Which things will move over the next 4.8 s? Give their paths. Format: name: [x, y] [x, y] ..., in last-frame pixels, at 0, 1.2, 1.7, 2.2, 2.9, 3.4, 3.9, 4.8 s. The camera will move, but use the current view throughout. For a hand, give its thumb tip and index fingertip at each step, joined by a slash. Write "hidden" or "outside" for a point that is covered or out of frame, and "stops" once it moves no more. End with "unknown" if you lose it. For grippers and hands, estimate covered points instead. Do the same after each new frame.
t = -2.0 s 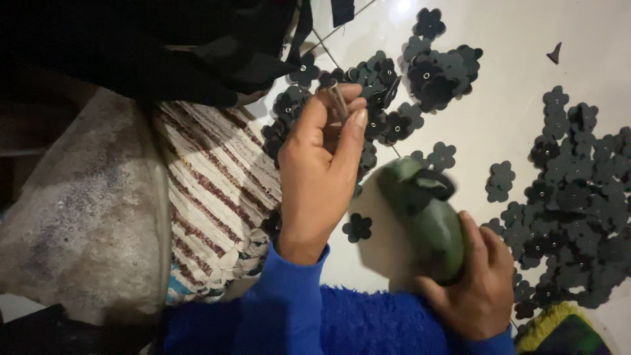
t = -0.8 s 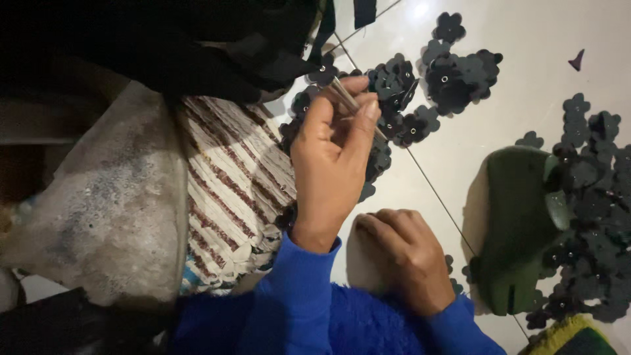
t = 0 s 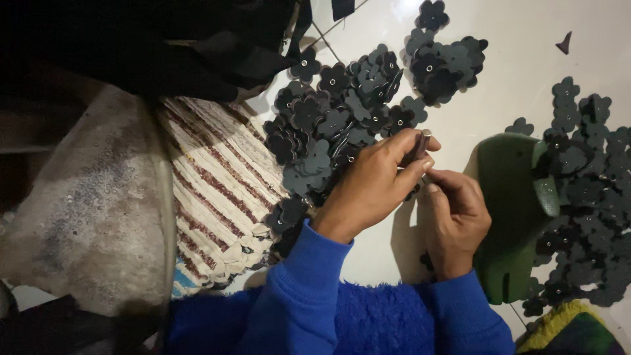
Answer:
green plastic shoe last: [511, 215] [511, 215] [501, 209] [527, 209] [565, 261] [564, 254] [459, 232] [489, 225]
metal punch rod: [422, 145] [433, 180] [428, 187] [435, 196] [438, 195] [422, 154] [384, 118] [379, 108]
left hand: [427, 158]/[430, 143] [435, 190]/[447, 172] [430, 196]/[445, 181] [432, 205]/[454, 195] [430, 205]/[453, 196] [429, 170]/[441, 158] [404, 128]/[409, 111] [400, 118]/[403, 99]
right hand: [434, 188]/[433, 176] [486, 250]/[509, 234] [463, 269]/[516, 238] [483, 253]/[539, 226] [479, 272]/[537, 237] [489, 294]/[542, 250] [450, 283]/[503, 231] [450, 272]/[504, 227]

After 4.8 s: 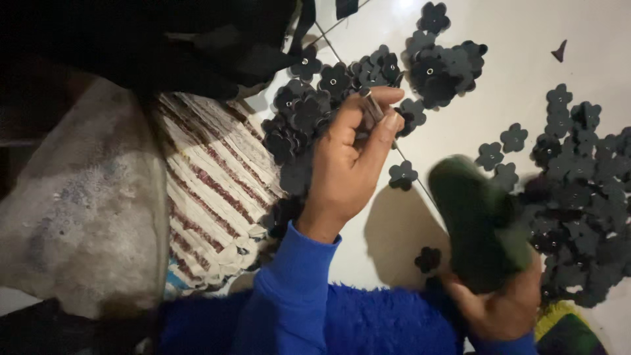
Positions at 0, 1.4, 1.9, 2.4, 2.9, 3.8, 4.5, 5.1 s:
green plastic shoe last: [478, 225] [504, 205] [505, 214] stops
metal punch rod: [374, 106] [429, 201] [392, 129] [392, 111] [395, 128] [448, 176] [447, 175] [426, 188]
black flower cutout: [402, 176] [422, 213] hidden hidden hidden hidden hidden hidden
black flower cutout: [395, 121] [395, 121] [417, 119] [415, 138] [401, 176] [402, 180] [401, 176] hidden
left hand: [395, 117]/[398, 98] [425, 205]/[417, 200] [412, 127]/[404, 126] [393, 128]/[402, 114] [403, 138]/[400, 125] [407, 157]/[411, 147] [393, 165]/[404, 157] [403, 201]/[431, 174]
right hand: [438, 270]/[492, 227] [484, 239]/[567, 223] [418, 136]/[430, 112] [423, 148]/[428, 141] [415, 197]/[423, 186] [436, 178]/[439, 167] [434, 178]/[437, 169] [408, 190]/[420, 176]

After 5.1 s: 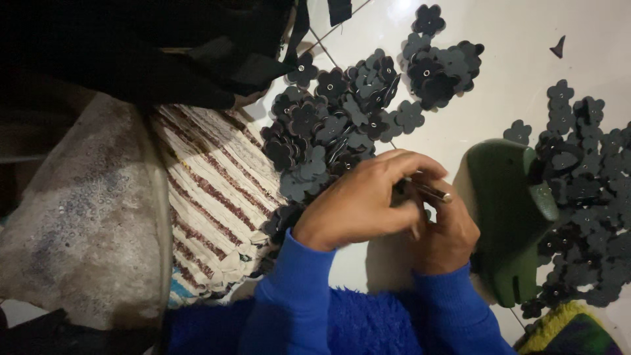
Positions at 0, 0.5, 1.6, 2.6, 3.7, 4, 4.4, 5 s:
green plastic shoe last: [507, 217] [507, 217] [507, 217] [507, 217] [500, 198] [516, 206] [474, 244] [482, 247]
metal punch rod: [430, 190] [430, 189] [399, 141] [407, 153] [417, 185] [415, 187] [392, 186] [408, 192]
left hand: [407, 204]/[434, 176] [427, 196]/[447, 181] [409, 150]/[416, 134] [418, 161]/[425, 149] [427, 195]/[442, 182] [422, 199]/[436, 186] [410, 199]/[425, 187] [406, 203]/[422, 190]
right hand: [413, 193]/[424, 178] [420, 200]/[431, 185] [396, 194]/[415, 163] [404, 188]/[418, 170] [466, 232]/[522, 217] [473, 251]/[522, 226] [452, 273]/[497, 232] [433, 276]/[482, 238]

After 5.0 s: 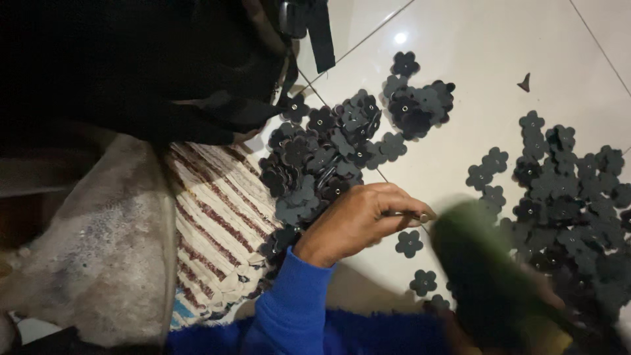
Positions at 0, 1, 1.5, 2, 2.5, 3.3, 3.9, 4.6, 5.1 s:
green plastic shoe last: [488, 271] [433, 246] [471, 234] [526, 242] stops
metal punch rod: [412, 216] [353, 149] [240, 154] [282, 142] [321, 126] [410, 175] [399, 167] [399, 169] [416, 204]
left hand: [411, 228]/[426, 214] [366, 160]/[374, 140] [259, 152]/[266, 131] [301, 139]/[307, 120] [330, 137]/[334, 102] [418, 184]/[416, 168] [407, 177]/[405, 166] [407, 179]/[406, 168] [417, 211]/[430, 196]
right hand: [443, 304]/[491, 262] [429, 302]/[471, 245] [450, 275]/[497, 243] [433, 241]/[439, 218] [379, 199]/[386, 180] [408, 217]/[419, 196] [397, 212]/[408, 194] [396, 213]/[406, 195] [401, 214]/[413, 203]

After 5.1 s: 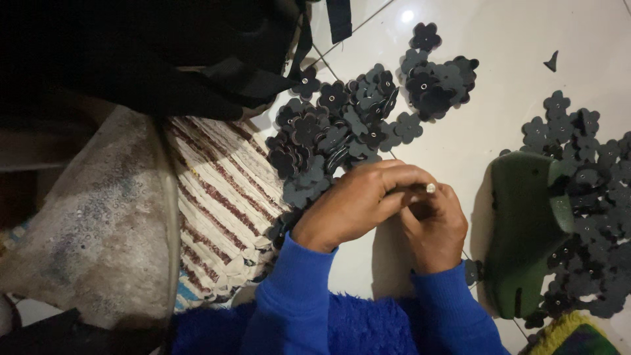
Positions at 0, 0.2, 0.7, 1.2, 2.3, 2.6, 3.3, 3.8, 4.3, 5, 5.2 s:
green plastic shoe last: [524, 230] [524, 230] [529, 210] [595, 277] [502, 246] [507, 239] [459, 220] [558, 223] [558, 242] stops
metal punch rod: [417, 189] [414, 192] [423, 193] [426, 193] [417, 189] [394, 132] [347, 115] [296, 121] [305, 116] [313, 114] [314, 115]
left hand: [417, 195]/[432, 181] [420, 202]/[434, 189] [420, 203]/[440, 194] [422, 203]/[444, 193] [432, 197]/[448, 183] [409, 148]/[417, 125] [353, 116]/[350, 97] [294, 115]/[286, 92] [307, 112]/[298, 89] [315, 111]/[307, 90] [316, 110]/[308, 88]
right hand: [400, 199]/[413, 188] [451, 222]/[480, 212] [488, 248]/[563, 234] [474, 281]/[538, 235] [453, 294]/[505, 241] [470, 288]/[524, 239] [439, 273]/[492, 221] [506, 257]/[567, 234] [411, 225]/[421, 204] [372, 203]/[391, 175] [374, 207]/[386, 187]

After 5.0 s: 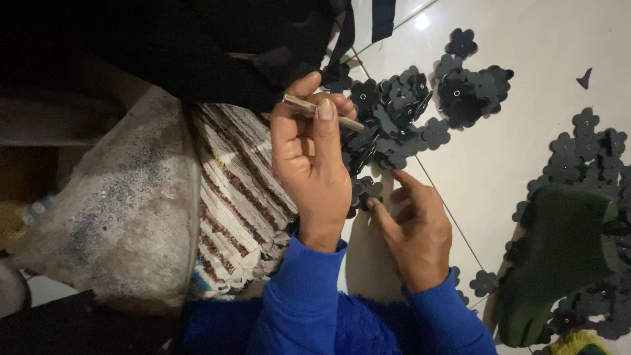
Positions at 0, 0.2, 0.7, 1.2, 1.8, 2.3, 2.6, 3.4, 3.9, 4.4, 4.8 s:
black flower cutout: [368, 191] [368, 195] [379, 198] [400, 192] [390, 202] [391, 207] [391, 207] [391, 208] [385, 216] [405, 212] [400, 219]
dark grey flower cutout: hidden hidden [387, 209] [421, 210] [403, 197] [417, 182] stops
left hand: [325, 109]/[320, 88] [327, 109]/[321, 86] [327, 109]/[321, 86] [327, 108]/[323, 86] [326, 108]/[321, 85] [327, 107]/[322, 85] [328, 106]/[322, 84] [331, 107]/[327, 85] [336, 108]/[331, 86] [339, 107]/[334, 87] [345, 106]/[340, 83]
right hand: [374, 205]/[394, 180] [375, 210]/[388, 191] [404, 216]/[409, 209] [440, 214]/[442, 209] [398, 209]/[408, 190] [440, 187]/[446, 180] [416, 185]/[423, 182] [397, 222]/[405, 207] [390, 227]/[399, 210] [412, 220]/[411, 209] [403, 238]/[411, 205]

